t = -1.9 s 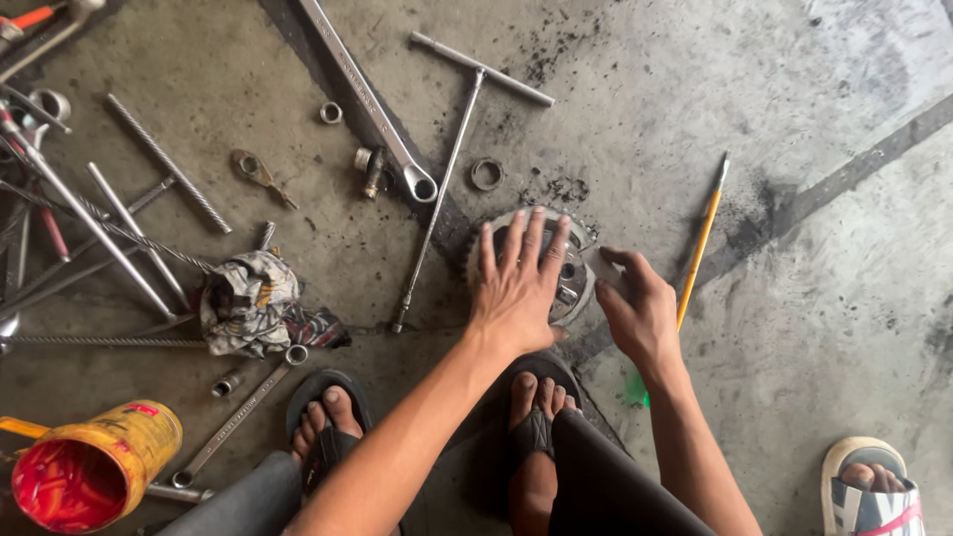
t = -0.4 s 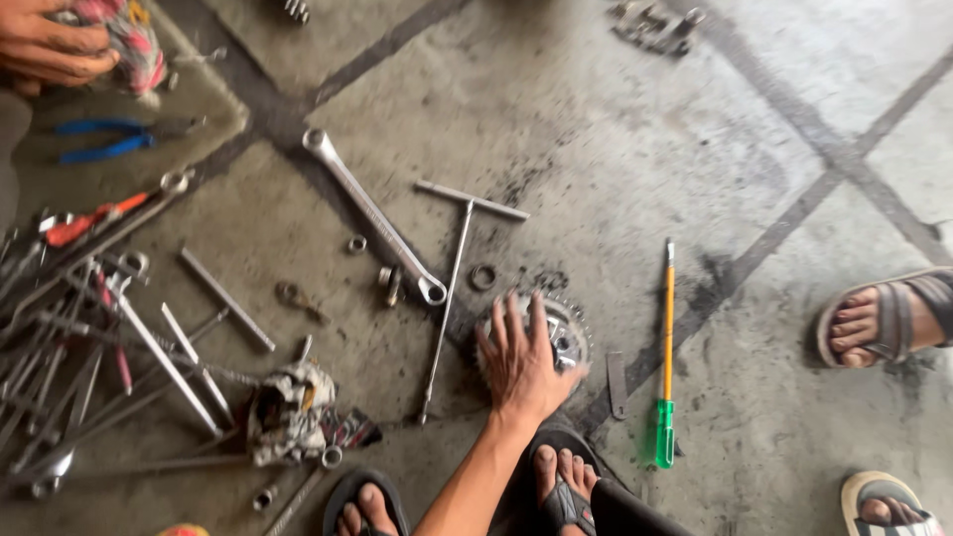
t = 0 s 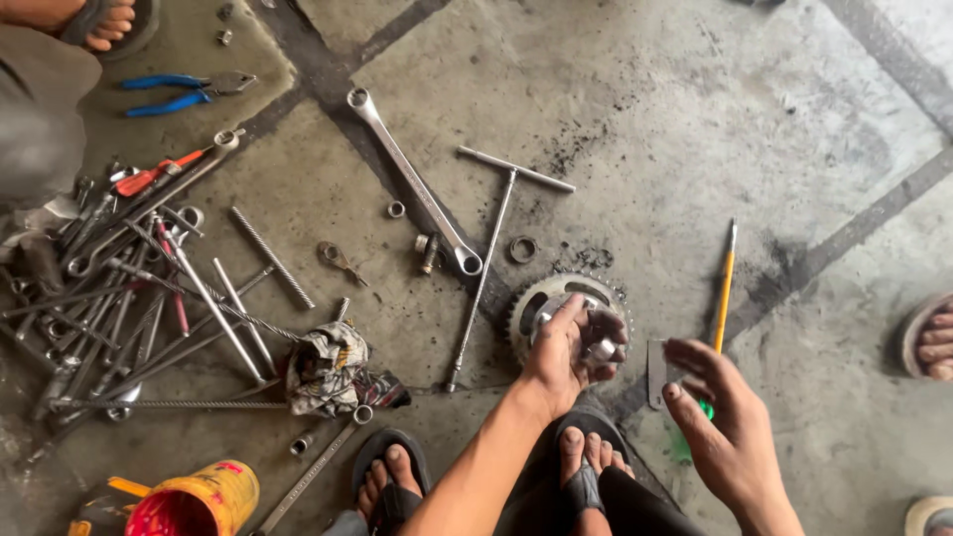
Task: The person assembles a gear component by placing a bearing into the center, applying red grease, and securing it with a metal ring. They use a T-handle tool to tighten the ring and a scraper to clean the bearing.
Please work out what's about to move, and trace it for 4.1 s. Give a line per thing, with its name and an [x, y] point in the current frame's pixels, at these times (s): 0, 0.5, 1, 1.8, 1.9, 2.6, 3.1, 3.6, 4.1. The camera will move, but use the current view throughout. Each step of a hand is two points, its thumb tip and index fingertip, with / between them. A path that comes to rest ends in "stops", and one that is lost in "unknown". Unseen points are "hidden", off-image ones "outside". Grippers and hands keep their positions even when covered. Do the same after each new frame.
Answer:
silver toothed sprocket with hub: [569, 328] [569, 328] [569, 328] [561, 306] [561, 306] [558, 294] stops
flat metal scraper blade: [657, 374] [657, 374] [651, 325] [645, 323] [645, 335] [566, 235] [545, 229] [532, 259] [520, 262]
round steel ball bearing: [600, 351] [485, 321] [398, 298] stops
left hand: [575, 289]/[617, 319] [441, 295]/[423, 279] [564, 310]/[522, 246] [570, 350]/[534, 253] [557, 332]/[518, 253] [548, 295]/[527, 266] [545, 297]/[526, 266] [543, 299]/[525, 268] [542, 297]/[522, 274]
right hand: [668, 383]/[677, 340] [664, 368]/[684, 340] [658, 353]/[680, 352] [645, 352]/[680, 349] [654, 354]/[674, 353] [612, 251]/[600, 244] [585, 253]/[586, 243] [578, 298]/[574, 267] [566, 292]/[570, 274]

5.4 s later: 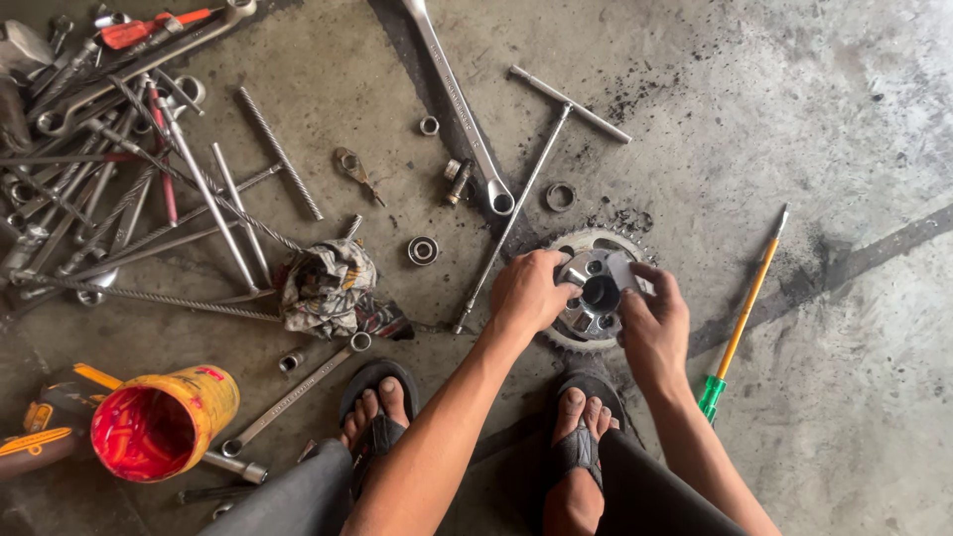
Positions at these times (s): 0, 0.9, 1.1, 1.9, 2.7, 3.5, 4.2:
flat metal scraper blade: [622, 274] [602, 279] [612, 275] [706, 328] [676, 332] [663, 341] [651, 298]
left hand: [578, 292]/[566, 262] [574, 289]/[564, 262] [573, 287]/[563, 259] [583, 268]/[573, 236] [579, 263]/[569, 236] [592, 266]/[596, 248] [583, 351]/[554, 312]
right hand: [628, 291]/[632, 268] [608, 293]/[617, 268] [616, 291]/[622, 264] [713, 357]/[715, 322] [682, 360]/[690, 328] [670, 369]/[680, 347] [679, 321]/[673, 297]

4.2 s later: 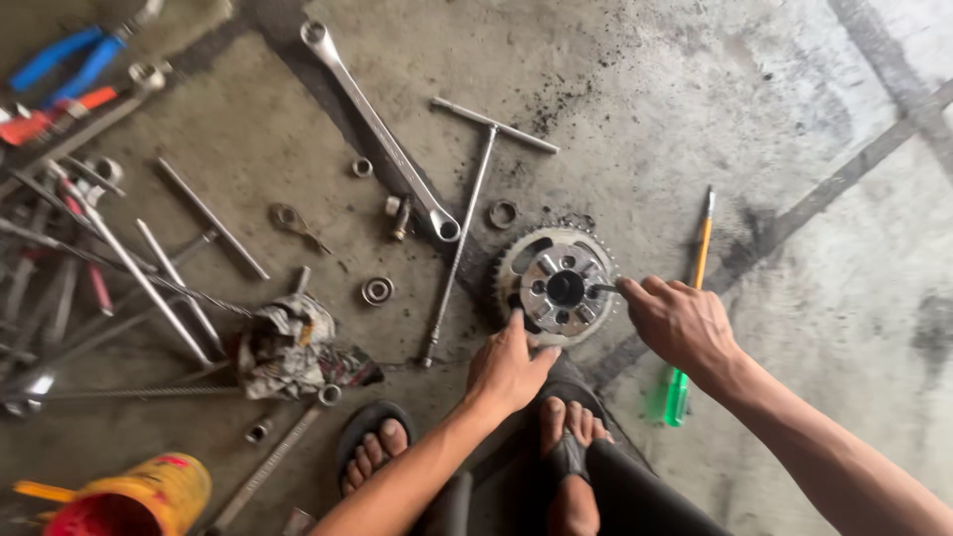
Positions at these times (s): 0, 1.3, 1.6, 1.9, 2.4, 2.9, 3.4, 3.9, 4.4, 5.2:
silver toothed sprocket with hub: [557, 286] [584, 297] [584, 294] [581, 293] [581, 290] [583, 299] [579, 295] [582, 293] stops
flat metal scraper blade: [608, 289] [630, 325] [643, 329] [635, 320] [637, 308] [632, 316] [693, 309] [692, 309] [694, 316] [684, 389]
left hand: [556, 349]/[522, 318] [569, 318]/[547, 294] [571, 316]/[547, 292] [573, 316]/[545, 282] [572, 312]/[549, 272] [571, 310]/[555, 271] [567, 310]/[552, 267] [570, 309]/[553, 267] [573, 318]/[540, 275] [562, 308]/[547, 289]
right hand: [635, 305]/[626, 284] [631, 334]/[628, 340] [644, 334]/[642, 334] [634, 332]/[638, 334] [647, 315]/[652, 314] [643, 329]/[632, 325] [695, 326]/[689, 303] [699, 332]/[700, 302] [696, 334]/[699, 308] [692, 404]/[681, 378]

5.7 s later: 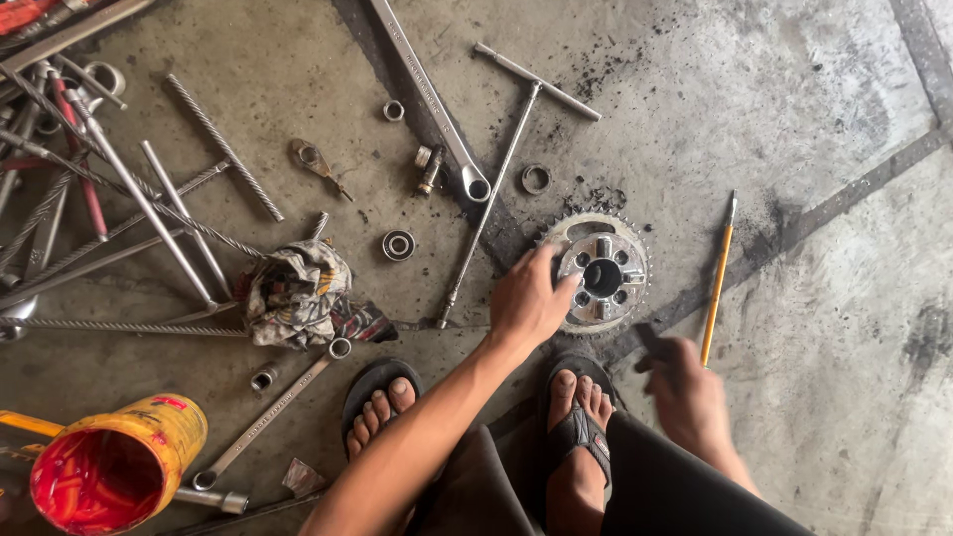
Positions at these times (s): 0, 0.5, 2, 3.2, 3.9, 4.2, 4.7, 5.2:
silver toothed sprocket with hub: [593, 274] [578, 267] [561, 250] [559, 249] [560, 250] [568, 245] stops
flat metal scraper blade: [651, 341] [639, 285] [604, 278] [598, 285] [691, 276] [699, 266] [677, 277] [688, 289]
left hand: [576, 276]/[554, 245] [596, 255]/[594, 220] [551, 294]/[567, 195] [569, 294]/[563, 197] [570, 294]/[568, 198] [572, 298]/[566, 197] [570, 293]/[564, 197] [448, 275]/[401, 210]
right hand: [658, 365]/[658, 351] [624, 291]/[625, 289] [608, 290]/[619, 291] [600, 292]/[599, 301] [684, 295]/[705, 260] [678, 297]/[692, 255] [678, 303]/[685, 260] [683, 314]/[708, 272]

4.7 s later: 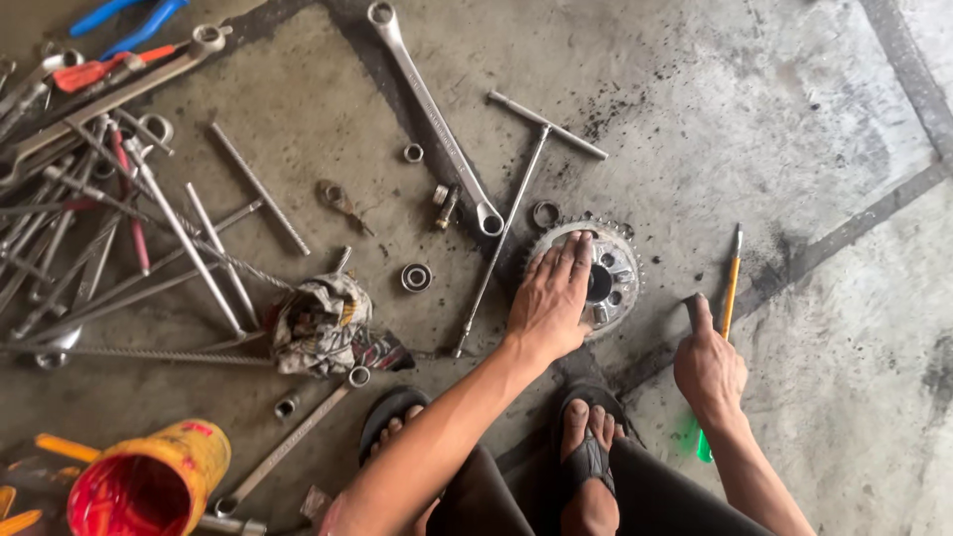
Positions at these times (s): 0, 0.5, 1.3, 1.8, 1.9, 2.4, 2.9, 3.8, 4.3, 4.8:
flat metal scraper blade: [694, 313] [706, 325] [650, 320] [610, 316] [607, 313] [600, 315] [595, 316] [599, 330] [599, 321] [609, 339]
dirty patterned rag: [329, 326] [329, 326] [558, 385] [444, 382] [435, 367] stops
left hand: [589, 329]/[581, 236] [470, 312]/[426, 251] [565, 402]/[576, 383] [515, 370]/[493, 317] [537, 344]/[524, 283] [562, 314]/[572, 267] [570, 319]/[574, 274] [570, 317]/[573, 267] [573, 307]/[549, 242] [533, 321]/[516, 270]
right hand: [697, 339]/[702, 296] [702, 350]/[725, 307] [587, 427]/[576, 383] [619, 336]/[631, 334] [613, 332]/[625, 327] [609, 324]/[622, 324] [599, 318]/[608, 333] [601, 342]/[592, 351] [596, 331]/[595, 326] [618, 353]/[615, 351]

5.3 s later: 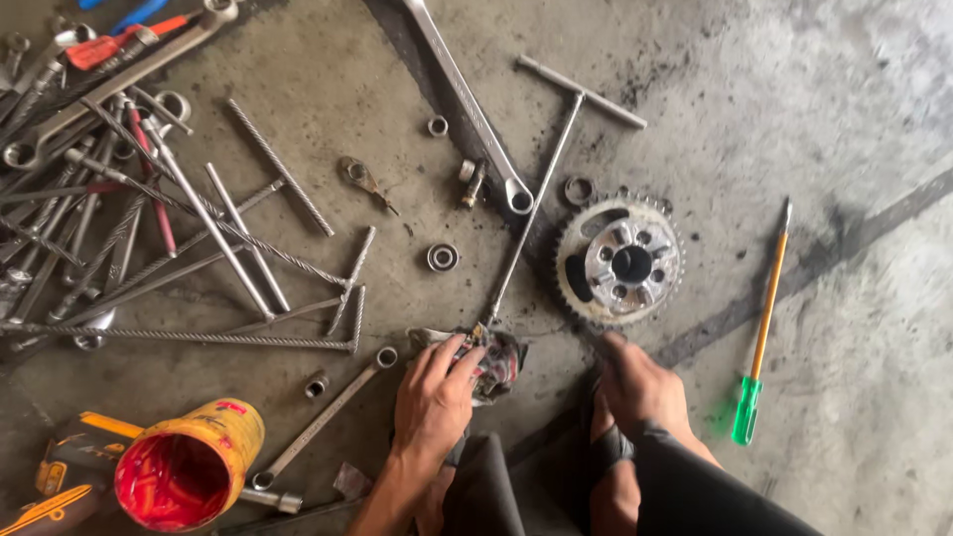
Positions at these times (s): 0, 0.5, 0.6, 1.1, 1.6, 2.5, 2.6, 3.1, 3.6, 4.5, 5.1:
silver toothed sprocket with hub: [619, 261] [619, 261] [619, 261] [619, 261] [619, 261] [619, 261] [619, 261] [619, 261] [626, 303] [716, 292] [716, 292]
flat metal scraper blade: [594, 344] [568, 362] [579, 353] [616, 335] [597, 307] [582, 305] [590, 310] [629, 337] [670, 365] [670, 365] hidden
dirty patterned rag: [471, 365] [505, 356] [478, 350] [367, 325] [367, 325] [367, 325] [367, 325] [367, 325] [367, 325] [367, 325] [416, 335]
left hand: [474, 374]/[482, 343] [514, 334]/[509, 325] [473, 348]/[470, 317] [482, 328]/[460, 275] [520, 331]/[504, 282] [530, 338]/[517, 295] [531, 335]/[519, 294] [536, 317]/[520, 260] [529, 339]/[490, 283] [553, 275]/[501, 221] [398, 360]/[424, 332]
right hand: [604, 366]/[605, 335] [584, 384]/[574, 356] [596, 377]/[587, 348] [618, 356]/[632, 327] [598, 328]/[612, 304] [574, 327]/[589, 305] [567, 347]/[574, 321] [622, 341]/[675, 250] [597, 326]/[620, 240] [752, 289]/[733, 275] [677, 371]/[624, 287]

